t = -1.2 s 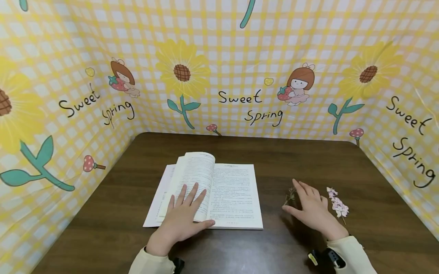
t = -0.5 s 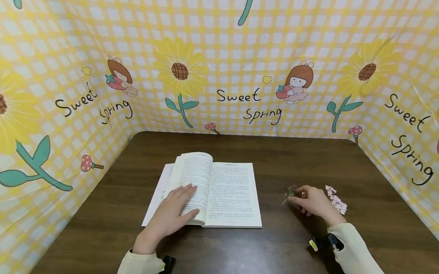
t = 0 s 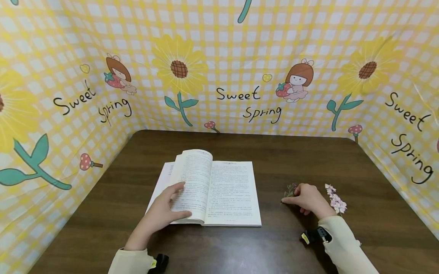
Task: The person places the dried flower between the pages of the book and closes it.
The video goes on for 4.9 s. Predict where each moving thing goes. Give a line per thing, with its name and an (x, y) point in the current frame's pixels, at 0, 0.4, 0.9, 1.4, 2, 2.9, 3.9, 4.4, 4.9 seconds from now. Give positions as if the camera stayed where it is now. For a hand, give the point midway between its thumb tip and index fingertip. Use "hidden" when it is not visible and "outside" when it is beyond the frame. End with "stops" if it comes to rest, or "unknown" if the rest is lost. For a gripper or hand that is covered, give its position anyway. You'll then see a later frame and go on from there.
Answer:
purple dried flower with green stem: (289, 191) (294, 193) (284, 187) (286, 185) (282, 185) (281, 186) (280, 185) (281, 184) (282, 188)

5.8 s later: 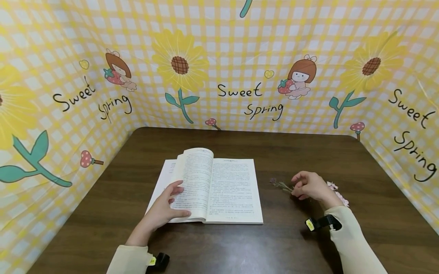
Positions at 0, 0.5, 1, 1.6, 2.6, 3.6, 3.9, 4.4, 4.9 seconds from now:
purple dried flower with green stem: (281, 185) (279, 176) (274, 171) (253, 167) (228, 179) (228, 183) stops
right hand: (283, 187) (280, 181) (275, 179) (253, 176) (229, 185) (233, 182) (238, 184) (247, 185) (262, 186)

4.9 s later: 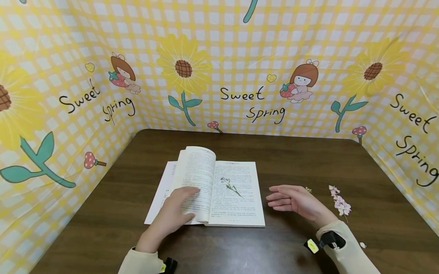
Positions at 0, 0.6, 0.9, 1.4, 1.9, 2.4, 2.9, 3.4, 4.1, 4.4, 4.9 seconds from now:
left hand: (190, 201) (206, 207) (211, 213) (210, 216) (209, 214) (211, 207) (213, 211) (211, 212) (198, 207) (194, 206) (188, 202)
right hand: (264, 188) (295, 187) (305, 188) stops

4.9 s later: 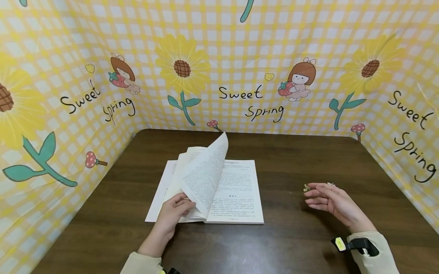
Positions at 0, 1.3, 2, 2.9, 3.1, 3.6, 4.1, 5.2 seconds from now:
small yellow dried flower: (306, 188) (306, 188) (305, 191) (304, 183) (300, 181) (284, 179) (264, 177) (233, 177)
left hand: (188, 200) (176, 203) stops
right hand: (304, 185) (301, 200) (303, 201) (298, 193) (294, 190) (279, 189) (259, 188) (228, 184)

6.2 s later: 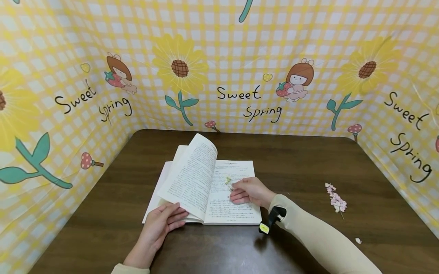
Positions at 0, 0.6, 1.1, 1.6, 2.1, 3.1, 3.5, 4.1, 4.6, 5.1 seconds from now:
left hand: (173, 204) (173, 204) (170, 204) (175, 201) (184, 201) (215, 217) stops
right hand: (224, 187) (233, 185) (258, 186) (290, 189) (308, 192) (317, 191) (316, 192) (315, 193) (316, 192) (328, 192)

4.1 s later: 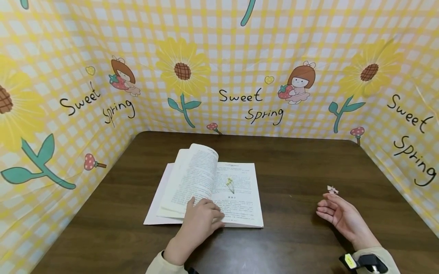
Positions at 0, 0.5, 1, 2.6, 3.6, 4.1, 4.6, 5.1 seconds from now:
pink dried flower sprig: (333, 190) (333, 190) (333, 190) (339, 202) (337, 199) (336, 198) (333, 197) (327, 195)
left hand: (217, 220) (218, 222) (218, 219) (186, 207) stops
right hand: (317, 195) (318, 194) (330, 194) (336, 216) (337, 211) (333, 209) (331, 207) (328, 206)

